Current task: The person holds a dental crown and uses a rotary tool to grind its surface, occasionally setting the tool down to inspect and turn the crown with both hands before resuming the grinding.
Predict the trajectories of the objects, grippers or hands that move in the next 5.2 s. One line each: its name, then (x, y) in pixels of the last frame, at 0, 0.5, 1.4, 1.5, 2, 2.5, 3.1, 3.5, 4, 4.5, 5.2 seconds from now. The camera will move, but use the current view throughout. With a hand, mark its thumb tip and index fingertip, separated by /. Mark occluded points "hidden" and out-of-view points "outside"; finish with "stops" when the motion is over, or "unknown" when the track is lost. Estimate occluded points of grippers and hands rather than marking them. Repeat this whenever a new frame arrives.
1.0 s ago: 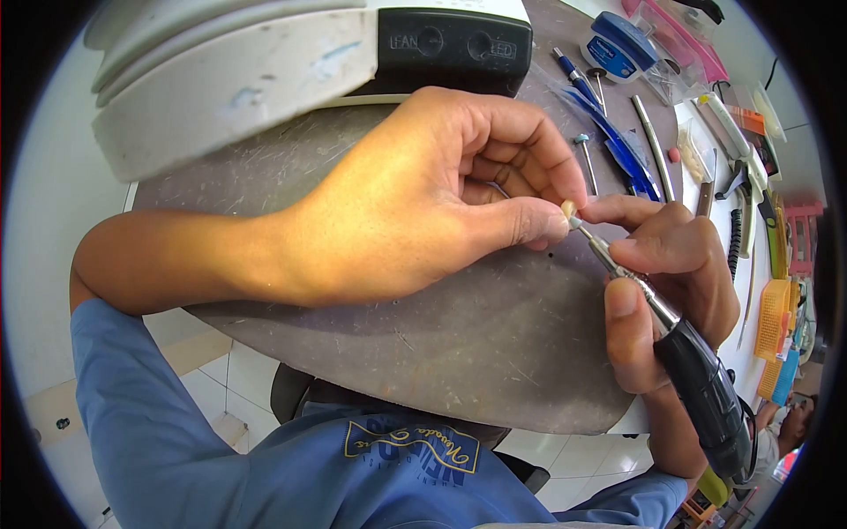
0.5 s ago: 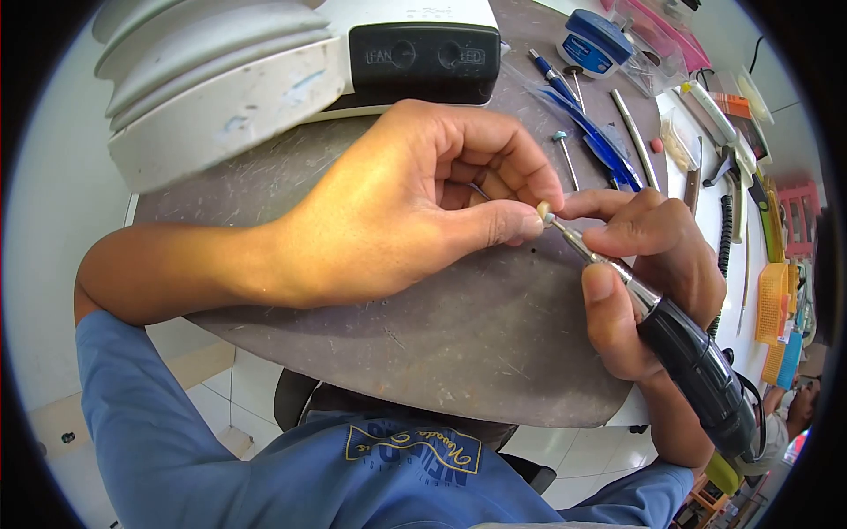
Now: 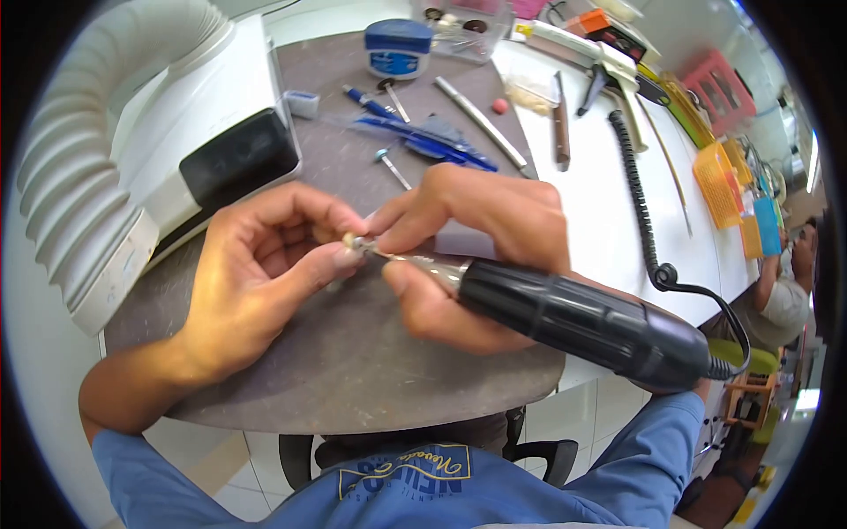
small ivory dental crown: (349, 241) (340, 241) (341, 237) (340, 233) (338, 231) (337, 227) (337, 226) (337, 228) stops
black and silver rotary tool: (529, 302) (524, 315) (533, 295) (521, 289) (501, 297) (502, 294) (502, 296) (499, 297) (495, 298) (501, 299) (503, 290)
left hand: (350, 257)/(356, 228) (343, 258)/(345, 227) (343, 248)/(346, 222) (340, 250)/(345, 223) (336, 245)/(347, 221) (336, 242)/(344, 220) (336, 240)/(345, 219) (336, 242)/(342, 217) (336, 243)/(345, 221) (344, 254)/(355, 229) (340, 252)/(349, 225)

